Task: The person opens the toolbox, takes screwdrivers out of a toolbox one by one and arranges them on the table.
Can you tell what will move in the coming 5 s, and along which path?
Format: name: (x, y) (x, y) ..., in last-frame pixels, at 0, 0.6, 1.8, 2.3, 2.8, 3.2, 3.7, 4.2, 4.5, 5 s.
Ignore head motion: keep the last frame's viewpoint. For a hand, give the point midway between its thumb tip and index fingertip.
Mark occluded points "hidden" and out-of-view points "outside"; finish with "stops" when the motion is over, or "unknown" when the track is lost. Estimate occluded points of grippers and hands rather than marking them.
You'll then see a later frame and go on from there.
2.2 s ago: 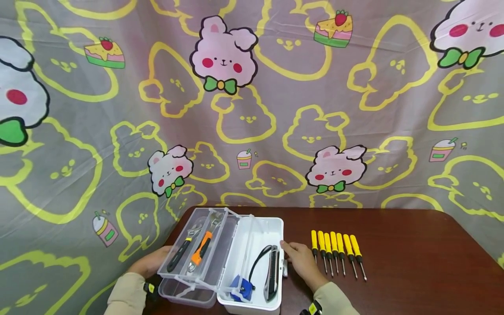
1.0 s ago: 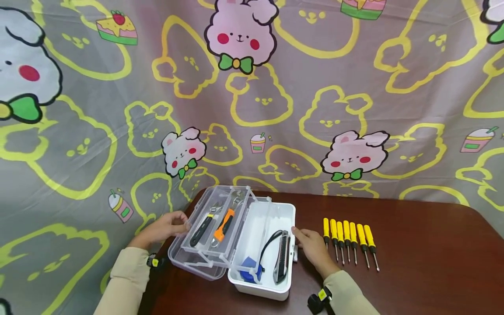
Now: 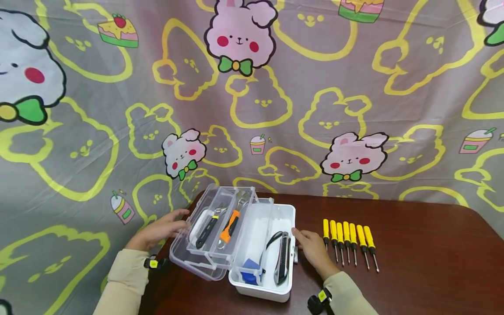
left hand: (189, 219) (190, 214) (193, 223) (197, 224) (202, 223) (208, 224) (210, 223) (218, 223) (225, 224) (238, 228)

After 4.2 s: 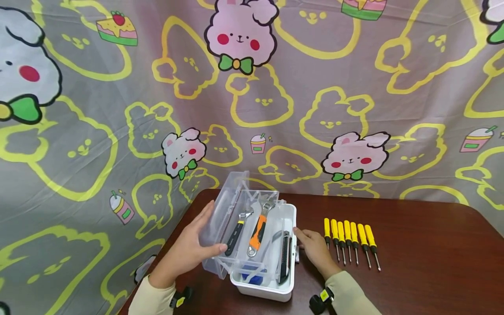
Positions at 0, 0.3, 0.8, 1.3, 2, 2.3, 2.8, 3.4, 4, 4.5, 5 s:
left hand: (220, 223) (226, 224) (240, 228) (253, 236) (269, 246) (271, 248) (277, 252) (282, 255) (290, 265) (294, 269) (296, 276)

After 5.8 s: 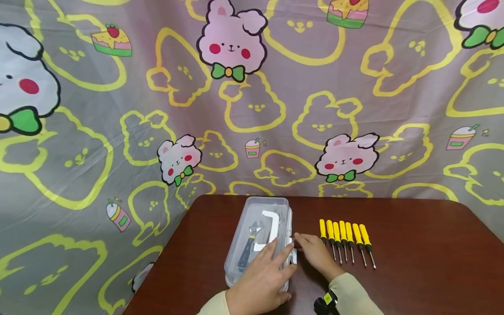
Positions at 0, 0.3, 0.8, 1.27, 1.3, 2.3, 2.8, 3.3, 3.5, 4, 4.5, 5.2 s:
left hand: (294, 283) (293, 283) (292, 285) (292, 281) (292, 279) (278, 273) stops
right hand: (293, 238) (295, 240) (301, 242) (306, 231) (306, 231) (292, 233) (289, 236) (289, 239) stops

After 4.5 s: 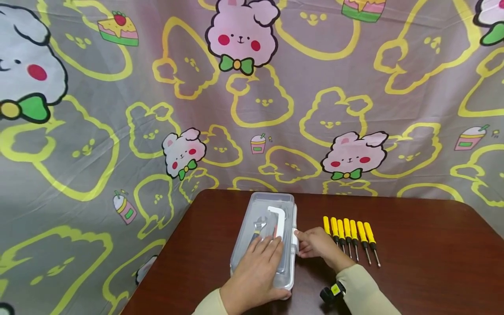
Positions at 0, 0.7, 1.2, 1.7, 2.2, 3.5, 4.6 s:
left hand: (287, 269) (287, 269) (287, 270) (265, 247) (244, 249) (246, 261) (234, 251)
right hand: (294, 237) (294, 238) (293, 240) (299, 229) (296, 196) (284, 193) (292, 199)

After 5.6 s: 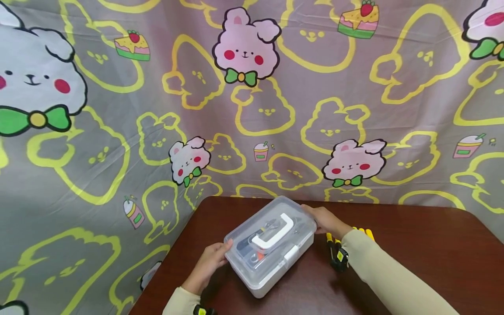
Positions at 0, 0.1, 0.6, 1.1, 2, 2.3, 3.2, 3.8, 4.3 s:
white plastic toolbox with clear lid: (270, 245) (271, 245) (271, 244) (272, 240) (272, 234) stops
left hand: (231, 247) (231, 246) (230, 239) (230, 228) (235, 216) (237, 214) (244, 206) (236, 216) (233, 231)
right hand: (301, 211) (302, 211) (305, 215) (308, 220) (313, 229) (313, 233) (313, 242) (314, 235) (314, 233)

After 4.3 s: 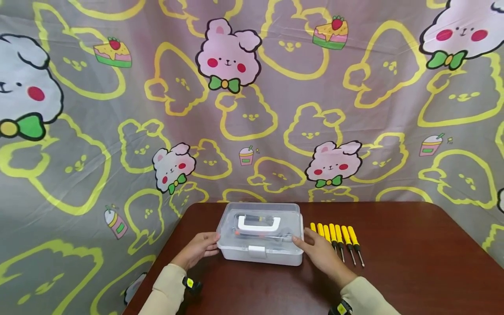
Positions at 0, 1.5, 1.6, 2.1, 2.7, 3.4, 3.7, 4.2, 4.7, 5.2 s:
white plastic toolbox with clear lid: (261, 233) (261, 227) (262, 226) (263, 222) (263, 217) (265, 211) (266, 208) stops
left hand: (220, 235) (225, 231) (225, 230) (227, 225) (229, 220) (233, 214) (234, 212) stops
right hand: (300, 232) (294, 228) (293, 227) (294, 223) (293, 217) (293, 211) (293, 208) stops

